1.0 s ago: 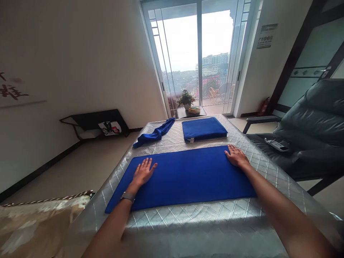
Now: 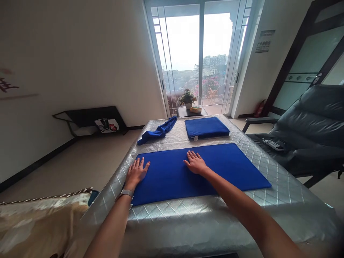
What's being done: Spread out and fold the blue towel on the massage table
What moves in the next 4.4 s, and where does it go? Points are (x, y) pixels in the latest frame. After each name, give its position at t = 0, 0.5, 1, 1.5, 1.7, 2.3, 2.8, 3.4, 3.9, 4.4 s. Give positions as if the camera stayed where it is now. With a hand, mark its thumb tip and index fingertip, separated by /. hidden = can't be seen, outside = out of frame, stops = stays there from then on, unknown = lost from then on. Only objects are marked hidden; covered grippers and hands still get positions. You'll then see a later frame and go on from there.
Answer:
left hand: (148, 163)/(142, 158) (148, 163)/(142, 158) (149, 161)/(145, 154) (197, 168)/(191, 159) (173, 167)/(166, 160) unknown
right hand: (183, 159)/(186, 153) (228, 152)/(231, 146) (229, 153)/(232, 147) unknown

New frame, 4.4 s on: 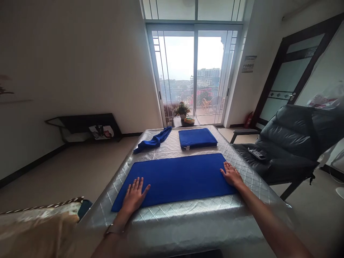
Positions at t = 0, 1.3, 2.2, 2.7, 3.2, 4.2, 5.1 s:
left hand: (149, 187)/(142, 178) (138, 190)/(132, 182) (185, 188)/(181, 177) (136, 195)/(130, 186) (138, 194)/(130, 187) (167, 181)/(162, 174) (138, 185)/(130, 178)
right hand: (221, 170)/(224, 163) (224, 183)/(228, 174) (225, 183)/(229, 174) (226, 184)/(229, 174) (189, 178)/(191, 170) (222, 173)/(226, 166) (224, 174)/(228, 167)

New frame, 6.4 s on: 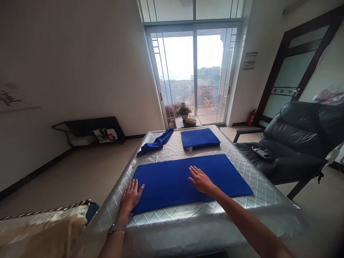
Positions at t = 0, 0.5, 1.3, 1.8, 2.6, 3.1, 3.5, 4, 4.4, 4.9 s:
left hand: (142, 186)/(135, 180) (142, 186)/(136, 180) (187, 175)/(183, 168) (152, 177)/(146, 171) (146, 178)/(139, 173) (146, 178)/(139, 173) (150, 174)/(143, 169) (184, 164)/(180, 160) (150, 168)/(147, 164) (147, 169)/(143, 164)
right hand: (188, 178)/(188, 169) (201, 173)/(203, 166) unknown

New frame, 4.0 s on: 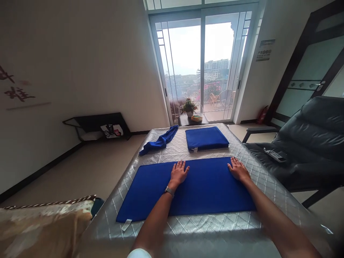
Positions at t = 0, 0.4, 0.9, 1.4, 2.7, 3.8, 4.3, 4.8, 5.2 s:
left hand: (188, 167)/(184, 161) (153, 169)/(149, 164) (149, 169)/(146, 164) (149, 169)/(146, 164) (190, 168)/(188, 162) (146, 169)/(142, 165) (187, 170)/(184, 163) (156, 176)/(150, 169) (150, 177)/(143, 171)
right hand: (229, 164)/(231, 158) (229, 164)/(231, 158) (229, 164)/(231, 158) (197, 166)/(198, 160) (227, 164)/(229, 157) stops

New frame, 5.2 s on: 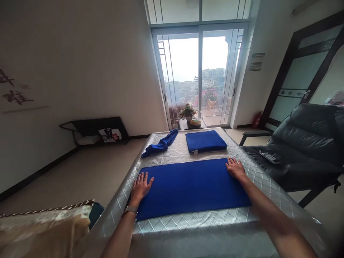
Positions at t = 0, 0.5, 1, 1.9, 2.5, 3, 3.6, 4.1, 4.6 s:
left hand: (153, 179)/(146, 173) (152, 178)/(146, 173) (151, 178)/(145, 173) (176, 181)/(170, 173) (152, 184)/(144, 178) (152, 184)/(144, 177) (150, 184)/(144, 178) (176, 184)/(172, 176) (179, 191)/(173, 180)
right hand: (226, 164)/(227, 159) (188, 174)/(190, 167) (225, 170)/(228, 164) (226, 170)/(229, 164) (228, 170)/(230, 164) (192, 181)/(193, 172) (226, 179)/(229, 171) (233, 178)/(235, 171) (233, 179)/(235, 171)

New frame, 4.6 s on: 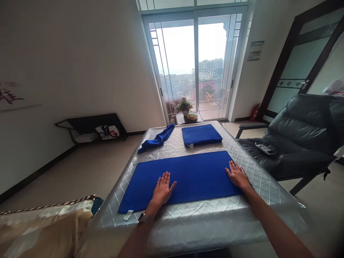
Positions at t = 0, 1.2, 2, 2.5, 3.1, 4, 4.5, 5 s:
left hand: (174, 183)/(169, 173) (141, 190)/(132, 184) (140, 191)/(131, 185) (168, 185)/(163, 177) (156, 195)/(149, 185) (138, 195)/(130, 189) (138, 196)/(129, 189) unknown
right hand: (227, 170)/(229, 162) (184, 185)/(187, 174) (232, 177)/(236, 168) (233, 177)/(236, 168) (233, 177)/(235, 168) (204, 179)/(204, 169) (200, 180)/(203, 171) (231, 175)/(235, 167)

